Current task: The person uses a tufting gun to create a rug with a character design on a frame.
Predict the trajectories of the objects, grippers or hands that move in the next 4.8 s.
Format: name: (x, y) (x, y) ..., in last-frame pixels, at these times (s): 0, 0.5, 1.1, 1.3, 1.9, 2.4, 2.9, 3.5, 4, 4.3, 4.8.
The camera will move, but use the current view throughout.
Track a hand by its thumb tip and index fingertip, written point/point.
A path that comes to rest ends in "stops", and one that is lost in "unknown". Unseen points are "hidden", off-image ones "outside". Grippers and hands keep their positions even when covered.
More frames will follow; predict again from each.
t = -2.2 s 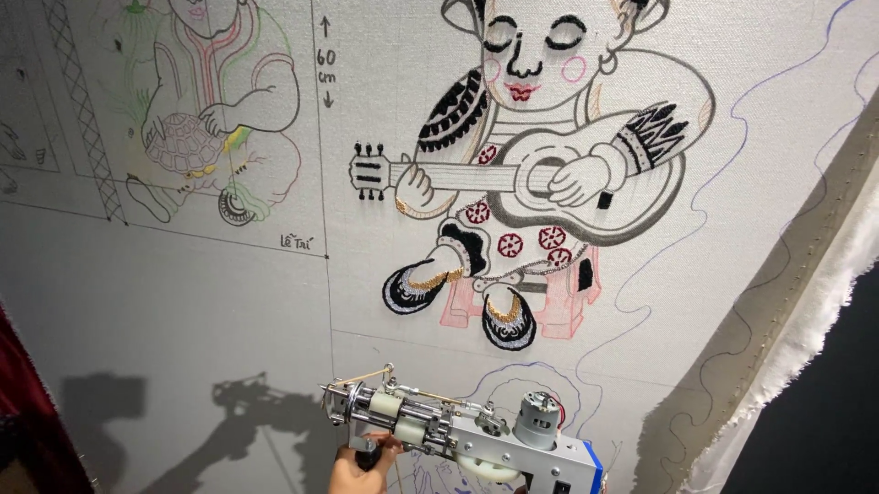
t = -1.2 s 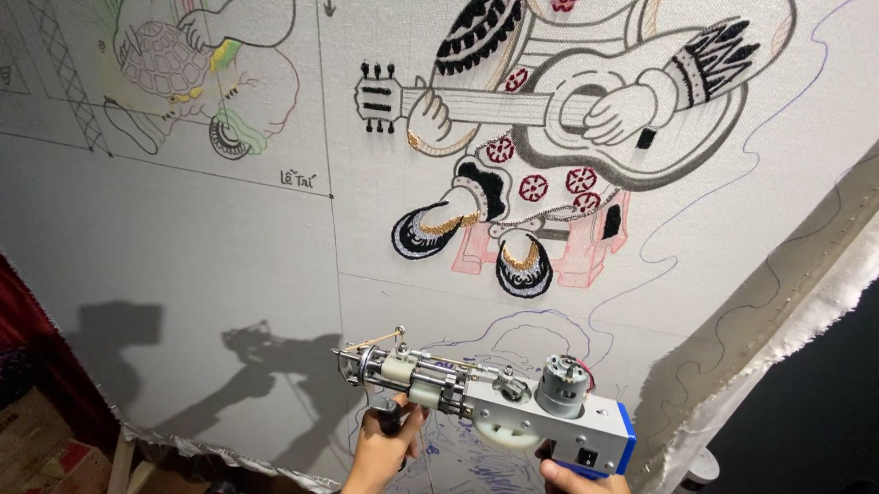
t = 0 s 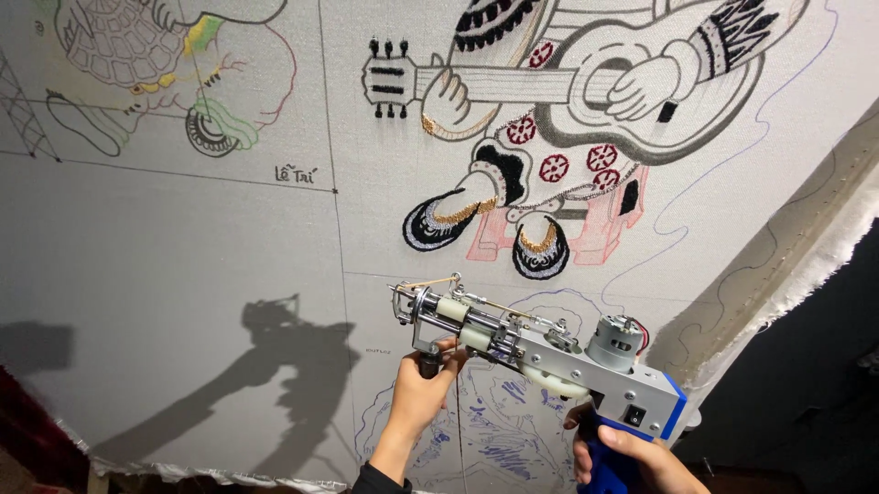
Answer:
silver and blue tufting gun: (552, 364) (548, 242) (528, 212) (527, 213) (527, 214) (520, 211) (499, 203) (499, 195) (511, 199) (550, 227) (539, 225)
left hand: (461, 353)/(459, 345) (475, 231)/(469, 231) (462, 198)/(460, 201) (464, 197)/(459, 201) (464, 199)/(458, 203) (461, 198)/(456, 202) (445, 187)/(439, 196) (444, 178)/(431, 191) (445, 181)/(447, 186) (477, 202)/(485, 207) (473, 215)/(471, 220)
right hand: (597, 422)/(580, 415) (549, 319)/(546, 308) (518, 282)/(512, 271) (517, 286)/(512, 273) (516, 284)/(509, 272) (504, 284)/(500, 270) (467, 265)/(466, 257) (461, 253)/(461, 248) (477, 258)/(473, 248) (528, 298)/(523, 283) (517, 295)/(512, 277)

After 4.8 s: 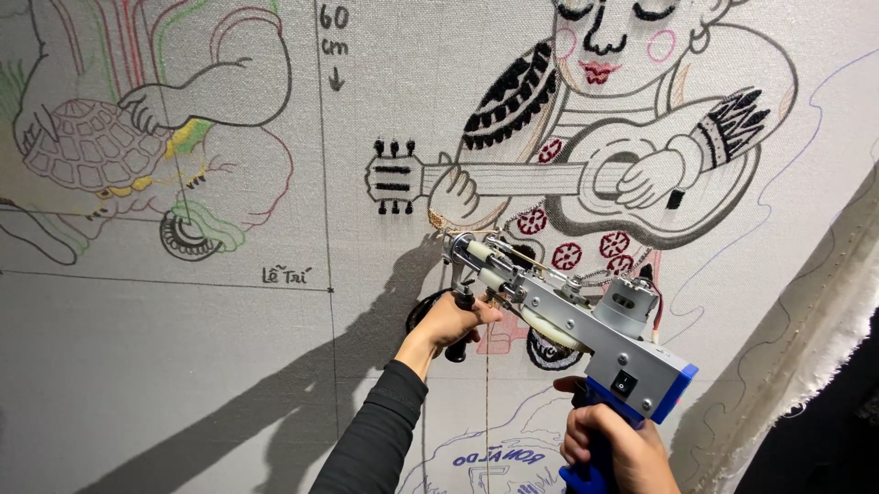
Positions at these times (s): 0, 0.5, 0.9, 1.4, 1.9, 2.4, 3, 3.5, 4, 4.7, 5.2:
silver and blue tufting gun: (577, 327) (566, 315) (534, 295) (532, 290) (557, 303) (594, 331) (575, 319) (532, 303) (521, 294) (570, 316) (603, 341)
left hand: (500, 315)/(493, 318) (497, 306)/(489, 313) (469, 279)/(465, 280) (458, 273)/(457, 273) (471, 287)/(470, 286) (509, 313)/(508, 317) (504, 309)/(500, 310) (479, 283)/(474, 291) (464, 271)/(459, 277) (492, 296)/(489, 300) (519, 315)/(514, 306)
right hand: (581, 412)/(562, 387) (568, 397)/(550, 375) (523, 367)/(513, 349) (517, 356)/(510, 346) (552, 378)/(535, 361) (600, 420)/(573, 392) (580, 401)/(557, 380) (536, 377)/(527, 354) (514, 355)/(510, 349) (576, 399)/(557, 378) (613, 432)/(584, 400)

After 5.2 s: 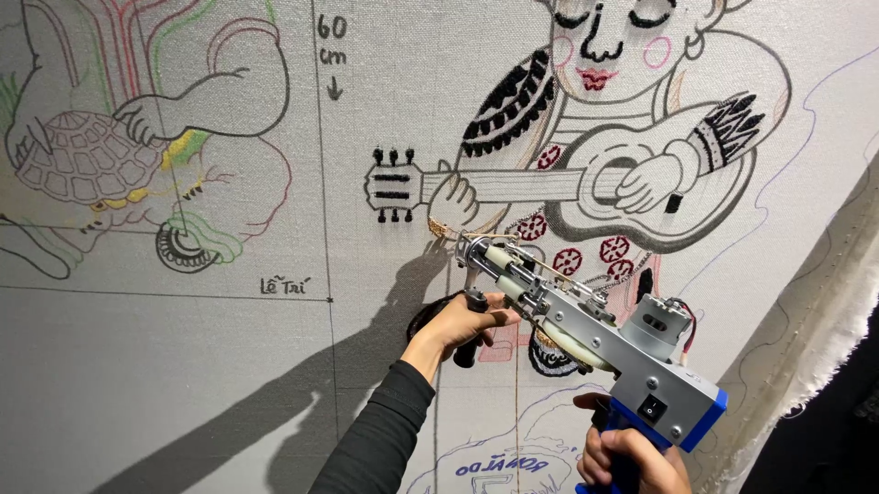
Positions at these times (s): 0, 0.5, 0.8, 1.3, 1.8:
silver and blue tufting gun: (599, 343) (581, 333) (576, 327) (544, 302) (533, 292)
left hand: (515, 318)/(510, 309) (502, 315)/(500, 320) (501, 311)/(498, 317) (484, 285)/(471, 287) (472, 276)/(465, 281)
right hand: (610, 434)/(581, 402) (593, 415)/(567, 392) (586, 404)/(562, 382) (538, 377)/(527, 354) (523, 359)/(517, 349)

